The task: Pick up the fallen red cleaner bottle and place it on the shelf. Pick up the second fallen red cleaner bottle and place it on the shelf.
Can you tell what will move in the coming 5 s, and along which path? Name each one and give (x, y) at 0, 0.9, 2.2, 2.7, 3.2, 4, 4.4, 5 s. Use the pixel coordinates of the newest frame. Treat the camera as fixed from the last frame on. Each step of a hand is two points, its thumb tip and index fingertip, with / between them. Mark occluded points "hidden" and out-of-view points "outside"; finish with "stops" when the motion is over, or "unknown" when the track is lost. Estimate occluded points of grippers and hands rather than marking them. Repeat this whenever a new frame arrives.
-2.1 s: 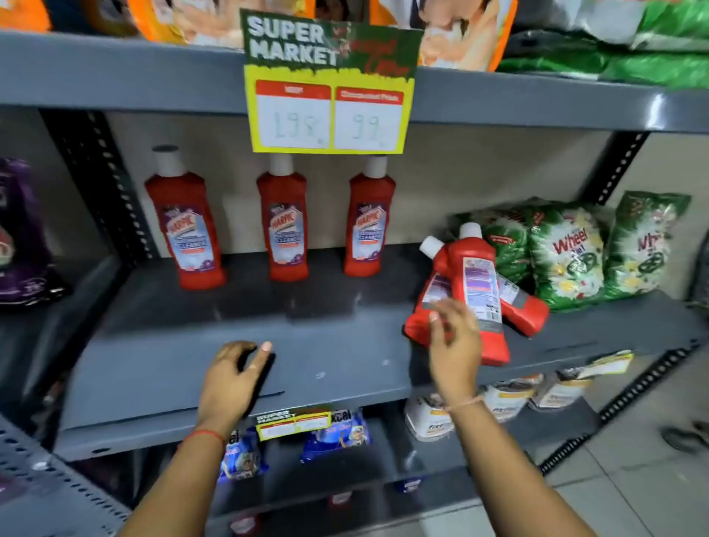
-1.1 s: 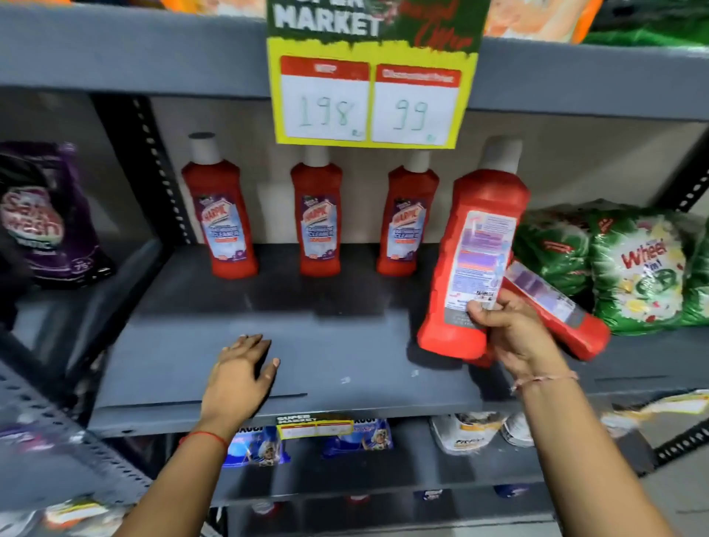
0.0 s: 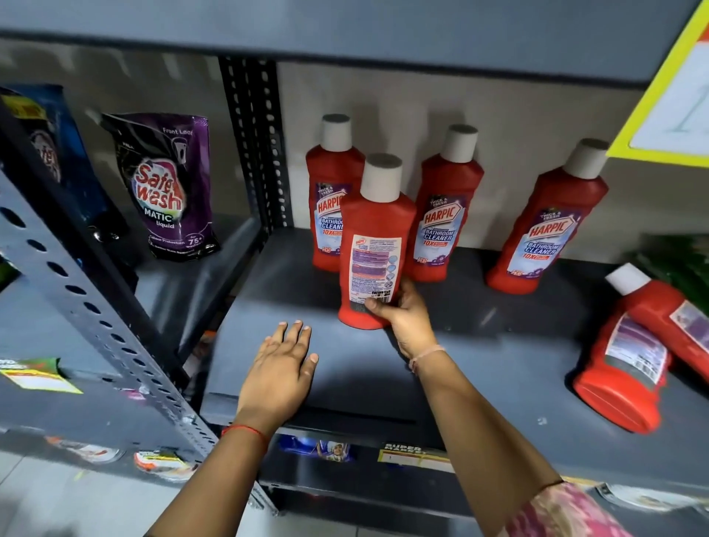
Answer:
red Harpic cleaner bottle: (684, 321) (684, 321) (684, 321) (684, 321) (685, 344) (542, 257) (447, 255) (443, 255)
left hand: (313, 349)/(307, 319) (314, 350)/(306, 320) (314, 354)/(314, 328) (494, 380)/(479, 345) (490, 378)/(479, 344) (372, 372)/(366, 339) (340, 365)/(334, 335) (342, 363)/(335, 332)
right hand: (357, 303)/(370, 273) (330, 312)/(405, 287) (383, 347)/(401, 305) outside outside (530, 324)/(562, 298) (429, 313)/(459, 292) (393, 311)/(474, 301)

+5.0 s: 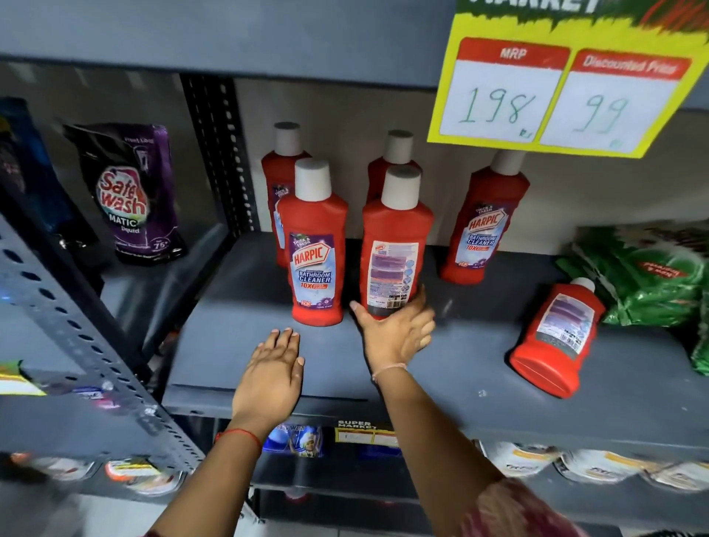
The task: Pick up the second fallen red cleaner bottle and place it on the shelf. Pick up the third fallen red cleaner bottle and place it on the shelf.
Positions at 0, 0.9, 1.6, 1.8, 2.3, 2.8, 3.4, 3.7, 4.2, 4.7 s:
red Harpic cleaner bottle: (561, 333) (561, 333) (561, 333) (561, 333) (564, 335) (501, 268) (457, 260) (456, 258) (461, 261) (461, 268)
left hand: (300, 353)/(295, 325) (300, 353)/(294, 325) (325, 354)/(327, 334) (406, 375)/(403, 348) (399, 373)/(400, 348) (355, 366)/(357, 340) stops
right hand: (347, 303)/(422, 291) (389, 330)/(391, 305) (448, 348)/(488, 306) (567, 340)/(588, 339) (554, 345)/(549, 335) (481, 319)/(506, 292) (439, 315)/(463, 277) (405, 319)/(470, 298) (415, 325)/(478, 306) (448, 343)/(452, 314)

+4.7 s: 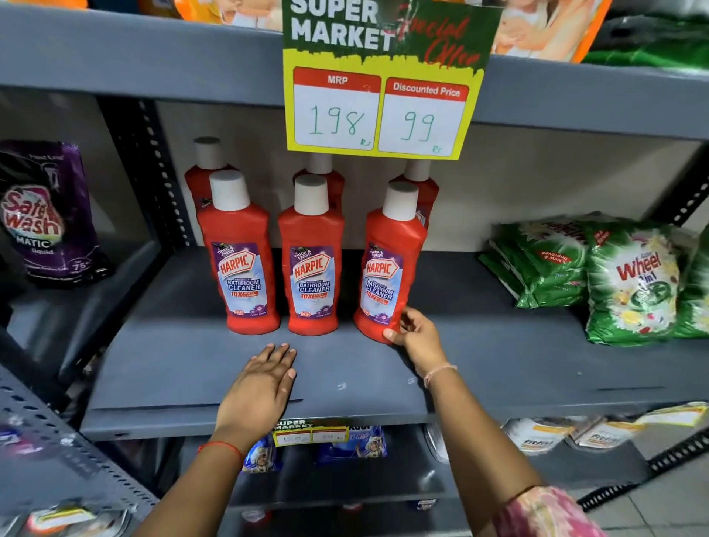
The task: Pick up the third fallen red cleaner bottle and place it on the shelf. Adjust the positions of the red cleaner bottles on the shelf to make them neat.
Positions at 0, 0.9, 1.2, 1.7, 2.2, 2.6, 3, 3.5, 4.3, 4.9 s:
red Harpic cleaner bottle: (240, 257) (240, 257) (240, 257) (240, 257) (240, 257) (240, 257) (240, 257) (240, 257) (249, 251) (245, 285)
red Harpic cleaner bottle: (311, 259) (311, 259) (311, 259) (311, 259) (311, 259) (316, 255) (321, 263) (324, 296) stops
red Harpic cleaner bottle: (388, 266) (381, 261) (387, 279) (405, 308) (408, 315) stops
left hand: (292, 365)/(294, 341) (290, 366)/(294, 341) (290, 367)/(294, 343) (290, 369)/(293, 345) (242, 369)/(245, 344) (217, 362)/(223, 340) (218, 363)/(224, 340) (220, 366)/(223, 342) (173, 357)/(178, 335) (175, 360)/(177, 336)
right hand: (381, 337)/(384, 310) (365, 328)/(374, 303) (377, 354)/(381, 323) (391, 389)/(394, 353) (377, 401)/(389, 381) (283, 321)/(351, 297) (287, 329)/(344, 313) (284, 366)/(348, 343) (217, 312)/(284, 299) (210, 351)/(279, 327)

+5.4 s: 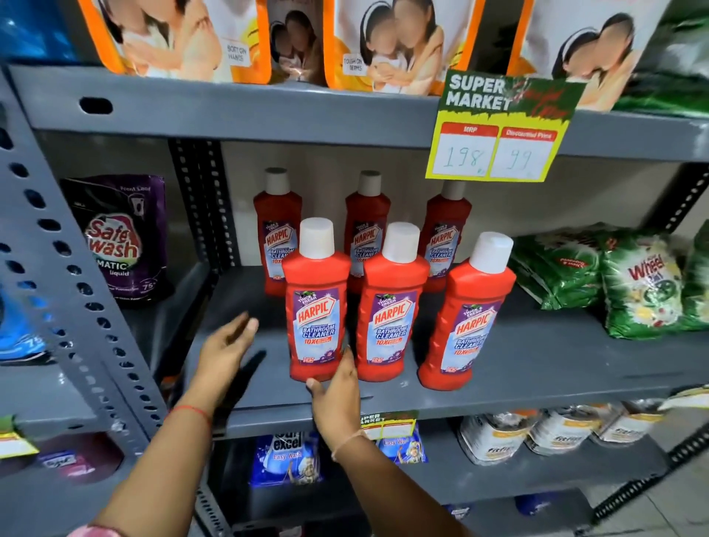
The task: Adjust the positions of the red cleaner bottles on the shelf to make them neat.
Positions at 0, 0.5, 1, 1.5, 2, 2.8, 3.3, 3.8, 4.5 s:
red Harpic cleaner bottle: (316, 303) (292, 306) (270, 306) stops
red Harpic cleaner bottle: (390, 306) (390, 306) (390, 306) (390, 306) (374, 306) (384, 307) (384, 307) (384, 307) (376, 308)
red Harpic cleaner bottle: (468, 314) (468, 314) (468, 314) (468, 314) (468, 314) (458, 317) (489, 311) (506, 310) (506, 310)
left hand: (256, 325)/(251, 316) (291, 289)/(283, 271) (268, 290)/(264, 267) (380, 306)/(363, 263) (370, 309)/(366, 287) (461, 340)/(458, 308) (494, 334)/(490, 305) (457, 317)/(444, 308) (375, 354)/(368, 320)
right hand: (307, 381)/(342, 344) (303, 372)/(312, 350) (285, 374)/(300, 347) (378, 373)/(412, 342) (367, 371)/(383, 347) (450, 385)/(453, 346) (481, 377)/(479, 341) (498, 373)/(523, 346) (379, 373)/(380, 340)

